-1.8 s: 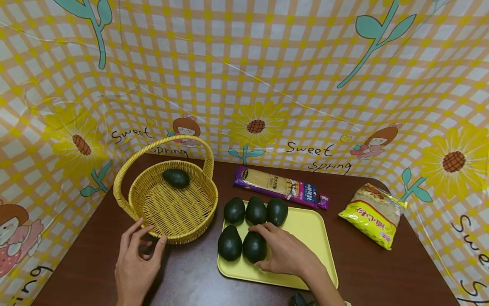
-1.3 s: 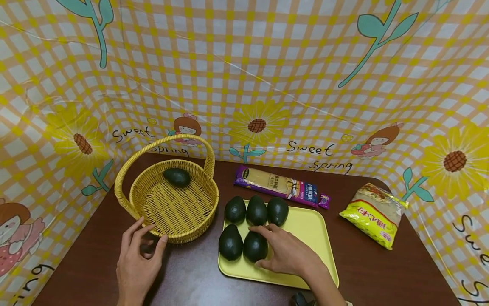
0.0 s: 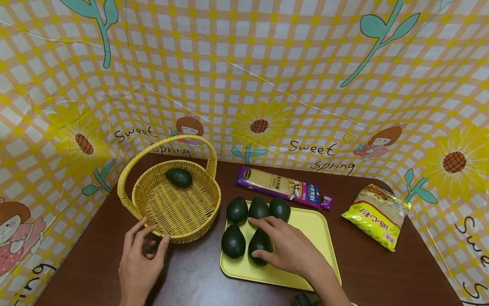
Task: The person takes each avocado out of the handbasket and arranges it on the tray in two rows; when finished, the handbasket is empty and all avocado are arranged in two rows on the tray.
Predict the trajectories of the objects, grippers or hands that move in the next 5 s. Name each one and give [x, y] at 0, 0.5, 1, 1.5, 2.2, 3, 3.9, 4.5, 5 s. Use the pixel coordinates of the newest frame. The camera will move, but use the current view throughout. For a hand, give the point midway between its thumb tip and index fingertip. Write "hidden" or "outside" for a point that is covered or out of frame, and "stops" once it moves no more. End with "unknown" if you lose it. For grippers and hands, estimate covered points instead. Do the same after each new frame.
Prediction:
right hand: [263, 234] [248, 223] [231, 216] [218, 208] [201, 195] [190, 185] [188, 179] [189, 182] [193, 185]

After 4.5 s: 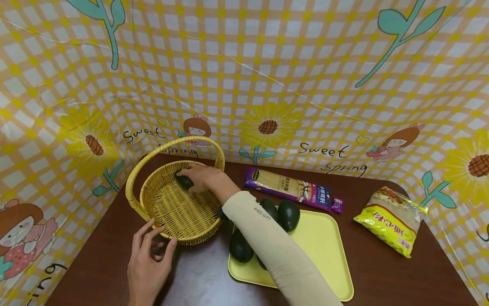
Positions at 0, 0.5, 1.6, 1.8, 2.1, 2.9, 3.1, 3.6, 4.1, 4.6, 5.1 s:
dark green avocado: [184, 181] [189, 185] [194, 190] [195, 191] [193, 189] [194, 190] [195, 192] [198, 195] [203, 200] [209, 208] [217, 214]
right hand: [197, 183] [201, 187] [204, 191] [205, 192] [204, 191] [204, 193] [204, 194] [206, 197] [211, 202] [215, 209] [223, 214]

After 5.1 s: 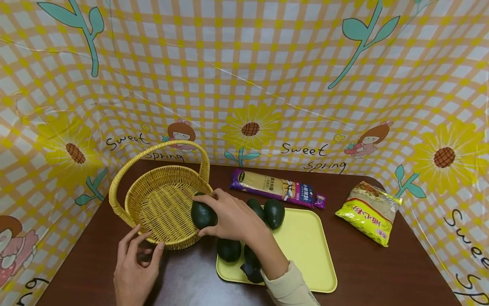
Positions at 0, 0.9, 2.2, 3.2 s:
dark green avocado: [203, 214] [221, 221] [265, 225] [279, 241]
right hand: [209, 215] [226, 222] [271, 226] [285, 240]

